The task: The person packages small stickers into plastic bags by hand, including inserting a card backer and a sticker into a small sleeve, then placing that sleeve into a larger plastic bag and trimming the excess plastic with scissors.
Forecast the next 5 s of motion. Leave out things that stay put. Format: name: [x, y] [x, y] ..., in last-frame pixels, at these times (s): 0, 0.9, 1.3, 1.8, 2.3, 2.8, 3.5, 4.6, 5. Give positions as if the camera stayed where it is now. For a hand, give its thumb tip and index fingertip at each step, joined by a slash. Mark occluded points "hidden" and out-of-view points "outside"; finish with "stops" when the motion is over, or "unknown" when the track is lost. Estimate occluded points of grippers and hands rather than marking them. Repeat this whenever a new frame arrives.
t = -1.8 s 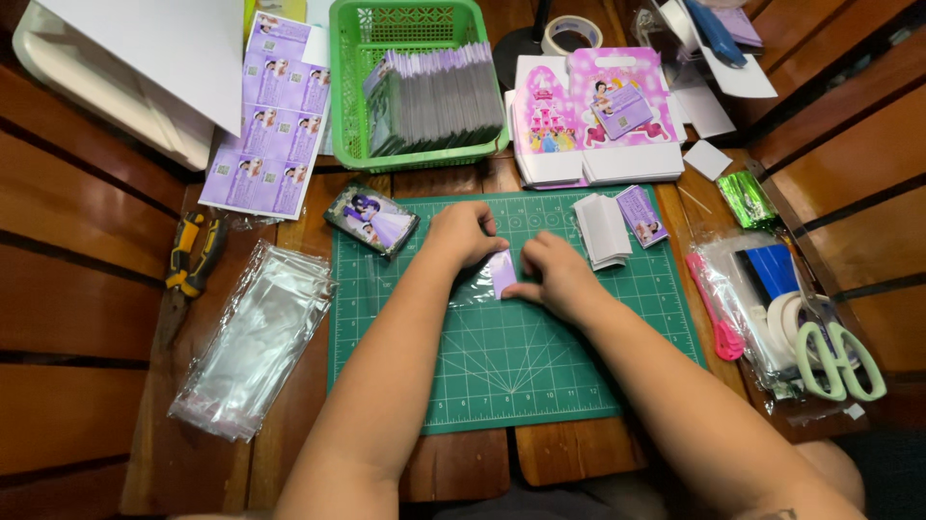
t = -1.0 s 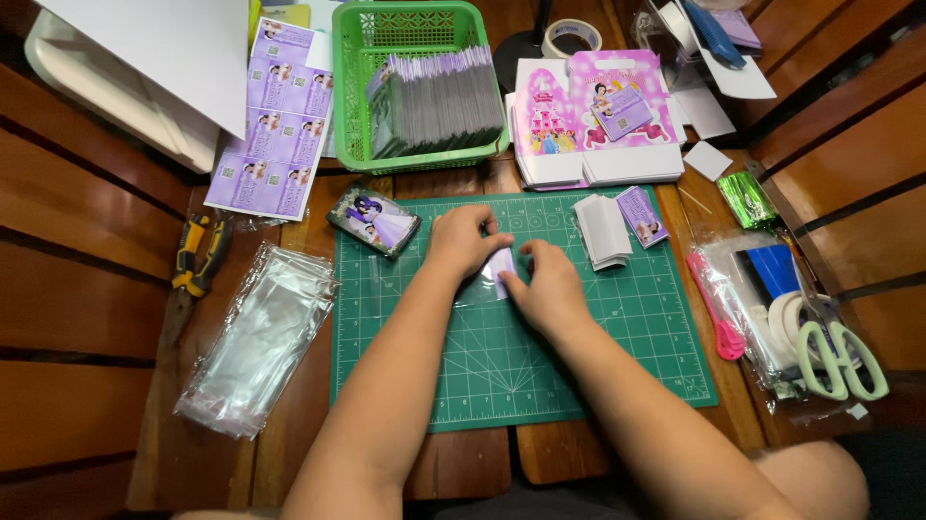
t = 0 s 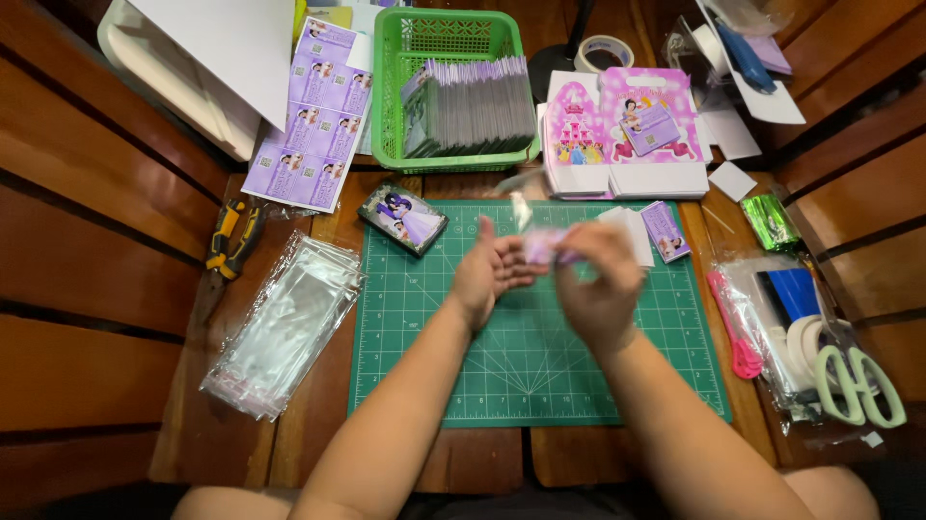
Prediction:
clear plastic sleeve with purple header label: [532, 224] [505, 316] [500, 337] [500, 324] [509, 307] [514, 309] [517, 294] stops
photo card with purple dress and black back: [402, 218] [402, 218] [394, 209] [396, 205] [404, 211] [434, 230] [597, 188] [562, 180] [549, 186]
left hand: [479, 213]/[538, 237] [520, 230]/[516, 227] [522, 231]/[519, 229] [517, 231]/[515, 229] [503, 243]/[504, 241] [508, 238]/[512, 235] [521, 236]/[518, 227] [526, 242]/[523, 239] [526, 241]/[523, 238]
right hand: [559, 246]/[551, 245] [409, 238]/[414, 222] [399, 235]/[416, 229] [410, 228]/[419, 228] [430, 213]/[433, 216] [464, 236]/[457, 233] [632, 183]/[626, 184] [578, 184]/[605, 161] [574, 187]/[595, 157]

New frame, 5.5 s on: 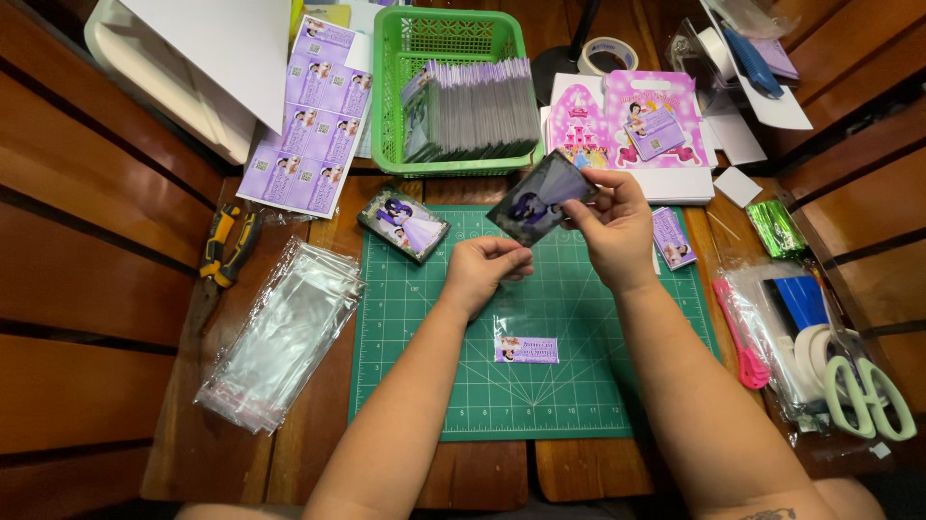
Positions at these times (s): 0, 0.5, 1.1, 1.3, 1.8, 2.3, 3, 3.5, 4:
clear plastic sleeve with purple header label: [527, 308] [517, 305] [519, 295] [523, 289] [523, 290] [524, 285] stops
photo card with purple dress and black back: [541, 198] [539, 223] [525, 261] [527, 258] [526, 257] [525, 262] stops
right hand: [571, 199]/[590, 168] [557, 211]/[559, 175] [534, 245]/[532, 215] [543, 228]/[543, 209] [536, 222]/[533, 210] [533, 229]/[532, 217] stops

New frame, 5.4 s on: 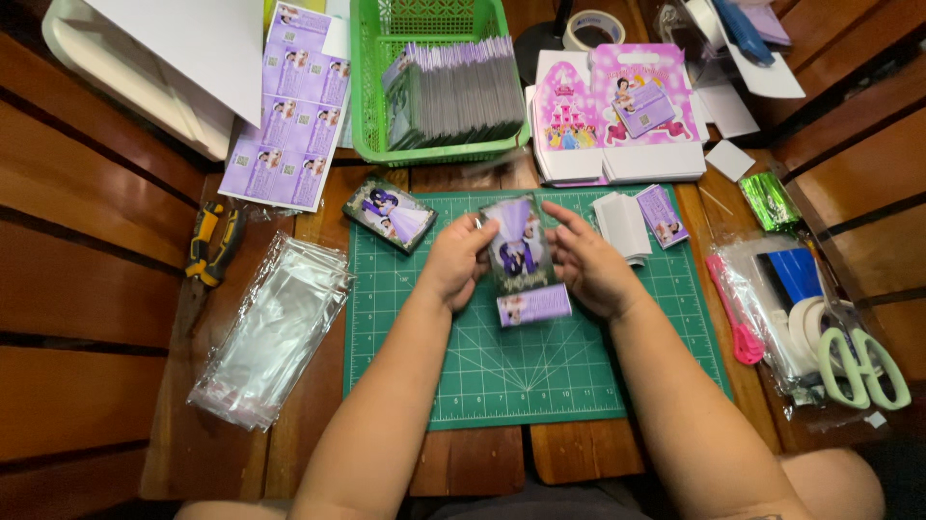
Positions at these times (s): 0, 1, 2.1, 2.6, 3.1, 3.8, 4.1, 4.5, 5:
clear plastic sleeve with purple header label: [522, 257] [521, 296] [518, 288] [517, 293] [518, 296] [523, 278] [516, 261] [519, 269] [518, 284]
photo card with purple dress and black back: [517, 243] [523, 292] [518, 285] [517, 290] [518, 292] [520, 273] [516, 259] [518, 259] [517, 275]
left hand: [497, 223]/[500, 220] [521, 245]/[516, 212] [512, 245]/[510, 210] [508, 250]/[510, 213] [510, 252]/[512, 214] [500, 230]/[495, 197] [497, 218]/[487, 188] [497, 215]/[498, 210] [503, 229]/[505, 220]
right hand: [546, 238]/[539, 205] [538, 267]/[521, 186] [509, 209]/[511, 207] [562, 173]/[563, 172] [634, 207]/[642, 205] [549, 292]/[554, 260] [527, 311]/[526, 277] [526, 307]/[528, 278] [538, 223]/[534, 220]

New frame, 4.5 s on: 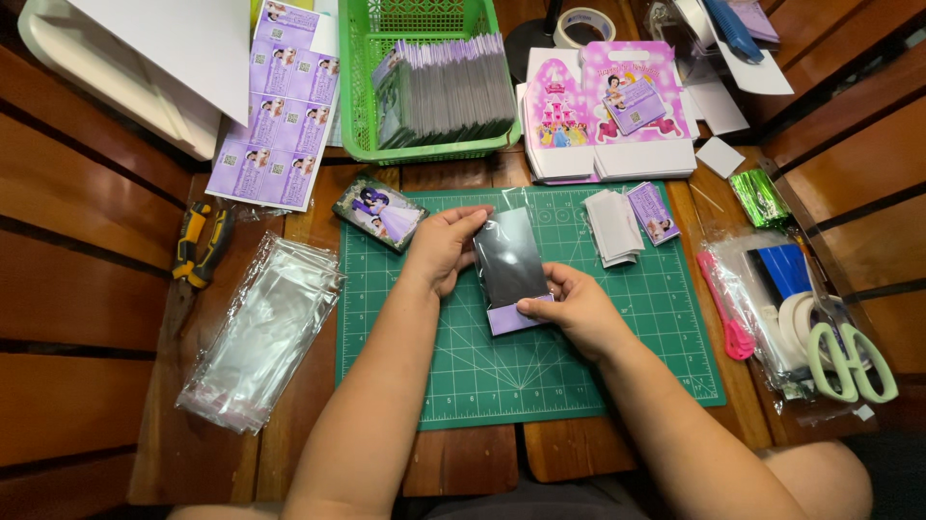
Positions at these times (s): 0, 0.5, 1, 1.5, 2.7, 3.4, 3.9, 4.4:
clear plastic sleeve with purple header label: [511, 267] [510, 282] [512, 283] [510, 285] stops
photo card with purple dress and black back: [509, 257] [509, 274] stops
left hand: [488, 213]/[489, 208] [494, 228]/[496, 218] [488, 231]/[496, 218] [480, 234]/[491, 222] [492, 242]/[484, 234] [488, 242]/[495, 226] [478, 220]/[499, 227] [476, 223]/[494, 226]
right hand: [517, 306]/[519, 276] [529, 221]/[525, 218] [522, 228]/[522, 220] [526, 232]/[523, 221] [538, 240]/[527, 233] [539, 244]/[529, 233] [518, 248]/[517, 236] [518, 256]/[519, 239]

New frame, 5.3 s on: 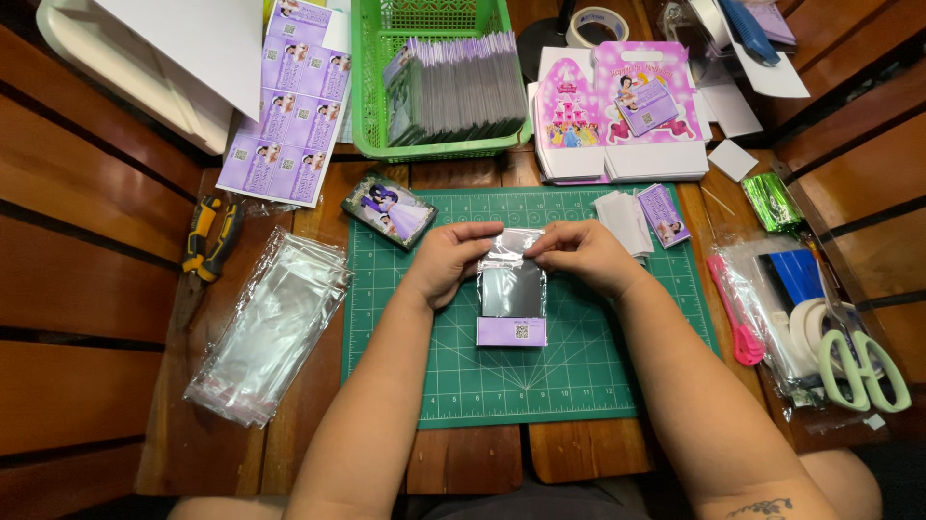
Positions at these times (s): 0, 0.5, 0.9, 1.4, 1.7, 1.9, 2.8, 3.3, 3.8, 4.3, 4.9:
clear plastic sleeve with purple header label: [512, 289] [513, 281] [518, 276] [520, 265] [520, 263] [521, 266] [514, 262] [503, 254] [496, 268] [500, 274] [504, 278]
photo card with purple dress and black back: [512, 276] [512, 268] [516, 263] [518, 252] [517, 252] [518, 253] [511, 248] [501, 241] [498, 254] [503, 259] [507, 264]
scissors with pale green handles: [851, 348] [851, 348] [851, 348] [851, 348] [851, 348] [851, 348] [851, 348] [843, 338] [766, 267] [619, 238] [602, 239]
left hand: [494, 247]/[502, 223] [491, 261]/[495, 222] [494, 254]/[482, 193] [489, 231]/[494, 226] [478, 219]/[491, 223] [503, 240]/[496, 226] [502, 226]/[502, 228] [500, 229]/[497, 222] [499, 240]/[501, 233] [509, 249]/[508, 238] [516, 255]/[511, 243]
right hand: [534, 265]/[529, 250] [549, 238]/[547, 225] [533, 247]/[537, 230] [556, 215]/[545, 221] [538, 227]/[542, 219] [535, 229]/[540, 218] [736, 273]/[755, 250] [840, 369]/[869, 326] [727, 292]/[751, 238] [612, 271]/[623, 217] [605, 267]/[610, 222]

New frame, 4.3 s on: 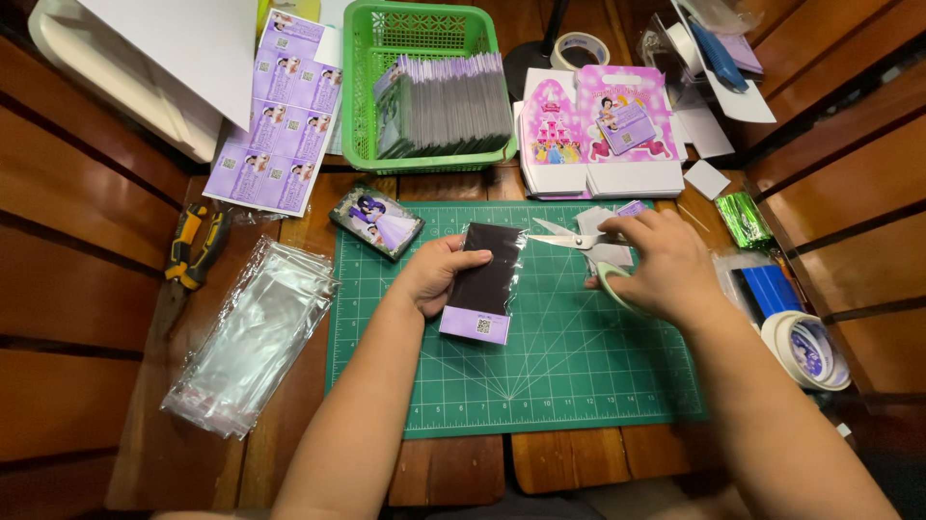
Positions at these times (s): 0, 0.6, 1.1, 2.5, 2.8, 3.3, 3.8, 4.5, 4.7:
clear plastic sleeve with purple header label: [485, 283] [488, 287] [489, 284] [489, 289] [491, 287] [489, 287] [499, 261] [526, 293] [535, 211]
photo card with purple dress and black back: [488, 269] [491, 274] [492, 271] [492, 276] [494, 275] [493, 274] [496, 249] [525, 310] [531, 223]
scissors with pale green handles: [598, 247] [582, 248] [594, 248] [578, 249] [581, 249] [583, 250] [619, 358] stops
left hand: [494, 259]/[493, 248] [500, 265]/[496, 253] [499, 261]/[494, 250] [503, 265]/[497, 254] [501, 265]/[497, 250] [501, 265]/[497, 251] [496, 249]/[494, 234] [504, 300]/[527, 321] [464, 258]/[481, 247]
right hand: [593, 281]/[603, 230] [586, 278]/[591, 234] [608, 280]/[604, 235] [592, 279]/[588, 236] [590, 277]/[590, 238] [593, 276]/[590, 237] [646, 388]/[623, 335] [544, 262]/[543, 254] [551, 204]/[561, 194]

